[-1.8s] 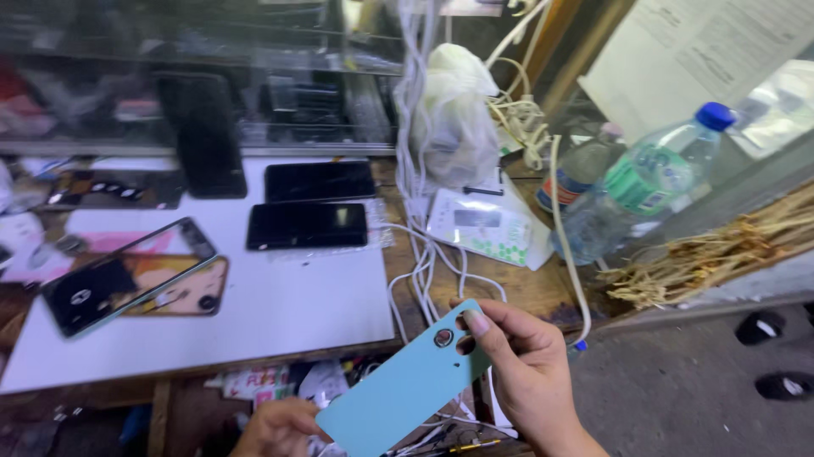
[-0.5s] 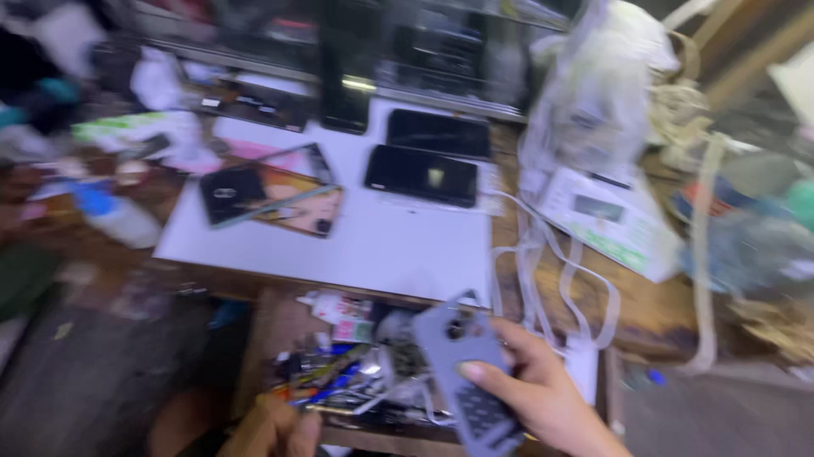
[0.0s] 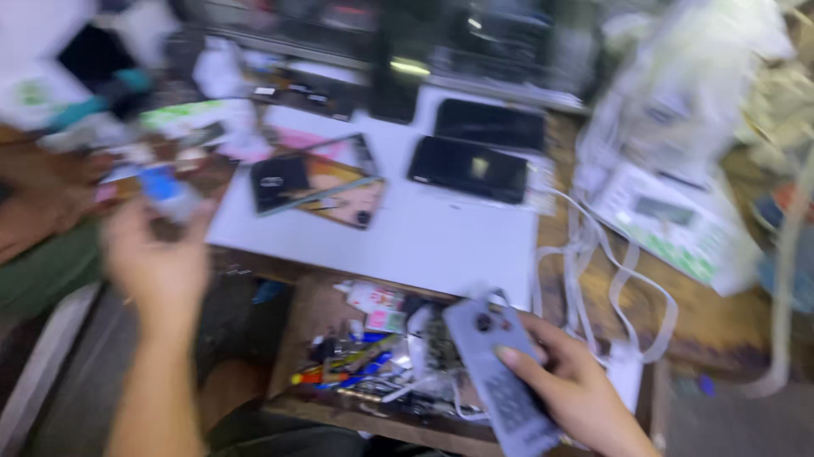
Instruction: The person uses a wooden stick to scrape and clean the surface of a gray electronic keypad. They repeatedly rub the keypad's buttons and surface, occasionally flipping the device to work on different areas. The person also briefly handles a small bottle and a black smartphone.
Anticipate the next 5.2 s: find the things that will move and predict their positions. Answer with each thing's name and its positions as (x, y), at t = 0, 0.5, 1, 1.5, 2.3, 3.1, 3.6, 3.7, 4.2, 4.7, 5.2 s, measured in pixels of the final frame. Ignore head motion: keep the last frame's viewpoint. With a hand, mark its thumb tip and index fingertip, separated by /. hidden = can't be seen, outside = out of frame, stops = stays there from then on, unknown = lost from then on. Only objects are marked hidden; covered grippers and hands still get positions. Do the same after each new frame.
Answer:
phone back cover, teal outside and gray inside: (501, 378) (493, 378) (492, 379) (491, 380) (492, 376) (515, 271) (526, 273) (528, 279) (536, 280) (533, 281) (530, 281)
small plastic bottle with blue nozzle: (173, 198) (422, 313) (425, 308) (419, 303) (412, 294) (158, 206) (195, 205) stops
metal tweezers: hidden hidden hidden hidden hidden hidden (217, 314) (294, 309) (431, 289) (447, 316) (446, 310)
left hand: (208, 209)/(157, 199) (411, 339)/(422, 292) (416, 320)/(425, 295) (409, 330)/(424, 286) (399, 321)/(412, 278) (190, 226)/(157, 231) (239, 290)/(266, 284) (300, 288)/(339, 286) (459, 272)/(462, 258) (459, 303)/(470, 276) (453, 294)/(466, 274)
right hand: (510, 358)/(502, 324) (495, 347)/(475, 336) (492, 346)/(471, 338) (491, 346)/(470, 338) (491, 344)/(471, 336) (523, 275)/(519, 244) (478, 327)/(476, 277) stops

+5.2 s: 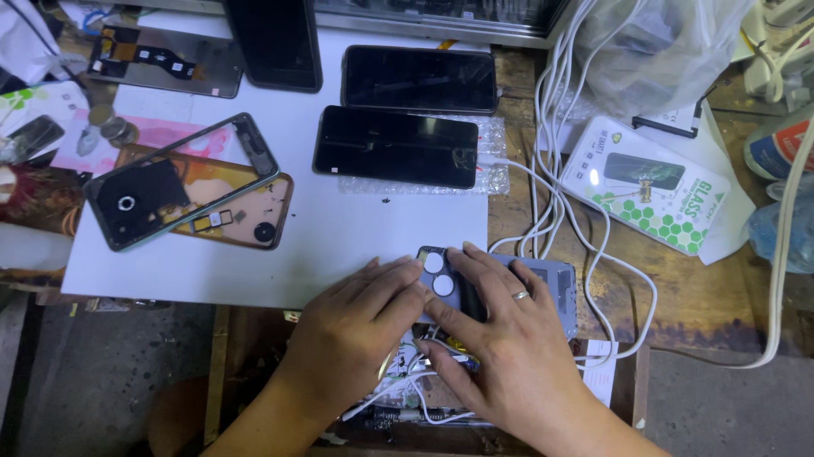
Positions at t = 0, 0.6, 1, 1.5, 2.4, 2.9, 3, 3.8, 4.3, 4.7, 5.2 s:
phone back cover, teal outside and gray inside: (493, 291) (494, 292) (492, 294) (492, 293) (492, 294) (487, 293) (490, 292) (486, 255) (487, 264) (482, 260) (483, 252)
metal tweezers: (393, 340) (389, 337) (376, 317) (385, 342) (380, 352) (371, 312) (362, 304) (367, 352) (352, 314) (369, 368) (378, 373)
left hand: (401, 316)/(414, 291) (402, 321)/(415, 293) (399, 280)/(405, 266) (395, 319)/(412, 294) (401, 322)/(413, 295) (395, 286)/(400, 279) (385, 292)/(390, 282) (383, 337)/(390, 321) (383, 298)/(385, 281) (390, 339)/(394, 323) (395, 343)/(398, 326)
right hand: (428, 350)/(422, 295) (430, 344)/(419, 290) (434, 353)/(420, 299) (432, 344)/(420, 294) (435, 344)/(421, 295) (438, 350)/(418, 295) (446, 354)/(417, 300) (431, 361)/(415, 301) (434, 359)/(414, 306) (434, 356)/(418, 310) (438, 350)/(421, 310)

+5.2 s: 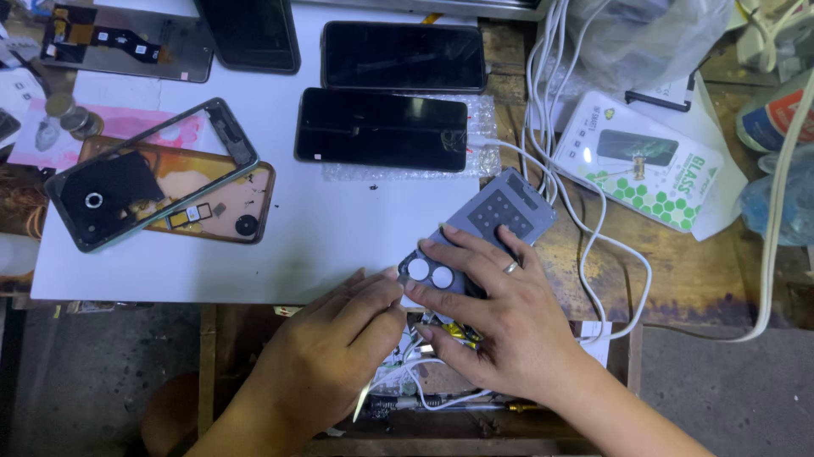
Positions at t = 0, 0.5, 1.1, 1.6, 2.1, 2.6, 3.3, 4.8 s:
phone back cover, teal outside and gray inside: (480, 236) (481, 243) (481, 246) (481, 245) (465, 274) (476, 256) (484, 248) (481, 222)
metal tweezers: (374, 366) (370, 363) (368, 369) (371, 303) (370, 350) (295, 333) (304, 317) (423, 217)
left hand: (390, 334)/(394, 316) (388, 340)/(398, 314) (391, 327)/(395, 310) (384, 295)/(383, 280) (376, 346)/(384, 334) (325, 335)/(366, 339) (372, 319)/(371, 305) (442, 244)/(438, 232)
right hand: (435, 338)/(417, 299) (438, 344)/(415, 303) (439, 338)/(413, 295) (440, 336)/(410, 291) (459, 368)/(427, 335) (496, 341)/(465, 311) (506, 345)/(483, 320) (477, 307)/(459, 257)

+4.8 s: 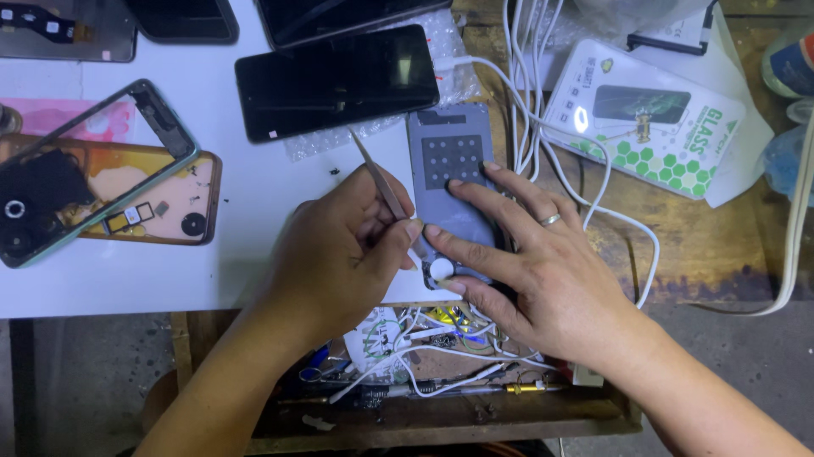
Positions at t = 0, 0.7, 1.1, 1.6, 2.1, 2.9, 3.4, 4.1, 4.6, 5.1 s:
metal tweezers: (388, 197) (399, 197) (405, 206) (406, 209) (400, 209) (399, 200) (399, 206) stops
left hand: (411, 226)/(407, 213) (422, 232)/(411, 223) (420, 242)/(411, 235) (416, 251)/(406, 242) (412, 241)/(404, 230) (417, 237)/(404, 230) (419, 241)/(412, 233) (419, 241)/(412, 225) (418, 247)/(407, 238) (416, 243)/(406, 230)

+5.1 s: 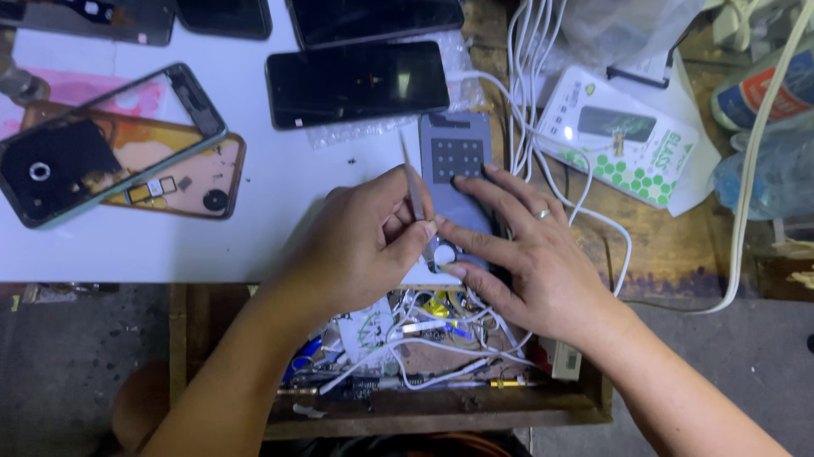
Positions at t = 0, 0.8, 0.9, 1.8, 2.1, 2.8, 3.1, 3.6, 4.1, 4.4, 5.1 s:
phone back cover, teal outside and gray inside: (458, 192) (460, 194) (456, 190) (462, 197) (456, 194) (453, 203) (456, 208) (455, 205) (467, 211) (474, 199) (475, 187)
metal tweezers: (417, 199) (413, 198) (420, 199) (416, 282) (412, 270) (364, 332) (409, 306) (389, 277) (350, 311) (295, 301) (368, 329)
left hand: (426, 232)/(416, 221) (427, 233)/(423, 220) (428, 244)/(424, 235) (429, 291)/(435, 262) (429, 276)/(428, 262) (391, 325)/(369, 319) (436, 298)/(419, 281) (388, 264)/(374, 261) (372, 304)/(368, 287) (334, 260)/(357, 265) (393, 285)/(395, 269)
right hand: (461, 277)/(443, 231) (460, 276)/(442, 229) (459, 279)/(442, 233) (464, 263)/(438, 225) (464, 259)/(434, 222) (461, 267)/(433, 231) (462, 280)/(438, 240) (459, 284)/(434, 242) (445, 292)/(442, 223) (454, 296)/(426, 254) (468, 293)/(424, 246)

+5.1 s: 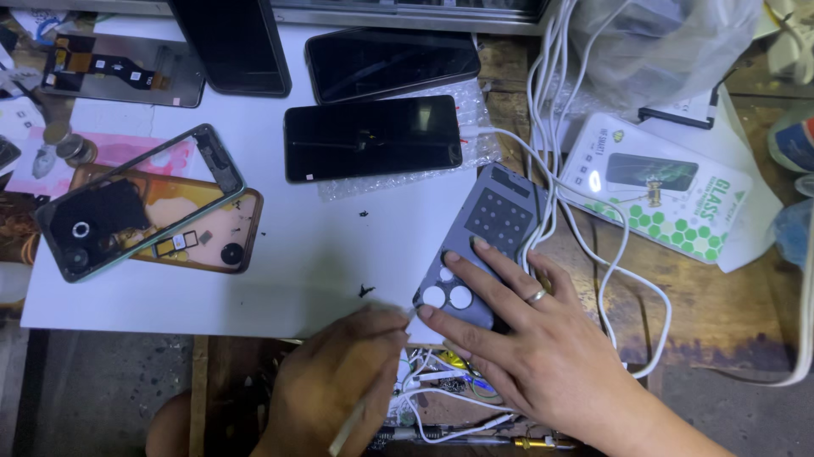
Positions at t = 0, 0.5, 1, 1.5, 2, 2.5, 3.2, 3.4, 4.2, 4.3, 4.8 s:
phone back cover, teal outside and gray inside: (481, 248) (479, 246) (476, 242) (477, 245) (473, 251) (467, 249) (468, 250) (466, 250) (449, 286) (450, 304) (449, 394)
metal tweezers: (365, 396) (395, 353) (392, 380) (388, 388) (382, 394) (388, 386) (381, 392) (383, 389) (323, 406) (349, 406) (385, 455)
left hand: (394, 349)/(395, 334) (405, 350)/(400, 336) (405, 360)/(399, 346) (399, 361)/(402, 339) (398, 362)/(404, 338) (394, 359)/(399, 336) (393, 364)/(398, 342) (394, 360)/(399, 333) (339, 410)/(365, 401) (368, 410)/(389, 394) (416, 451)/(410, 442)
right hand: (473, 357)/(426, 309) (472, 361)/(425, 313) (465, 352)/(423, 312) (466, 350)/(426, 308) (461, 346)/(420, 308) (463, 346)/(419, 304) (456, 346)/(418, 307) (456, 346)/(417, 306) (470, 388)/(436, 373) (468, 402)/(439, 389) outside/(543, 425)

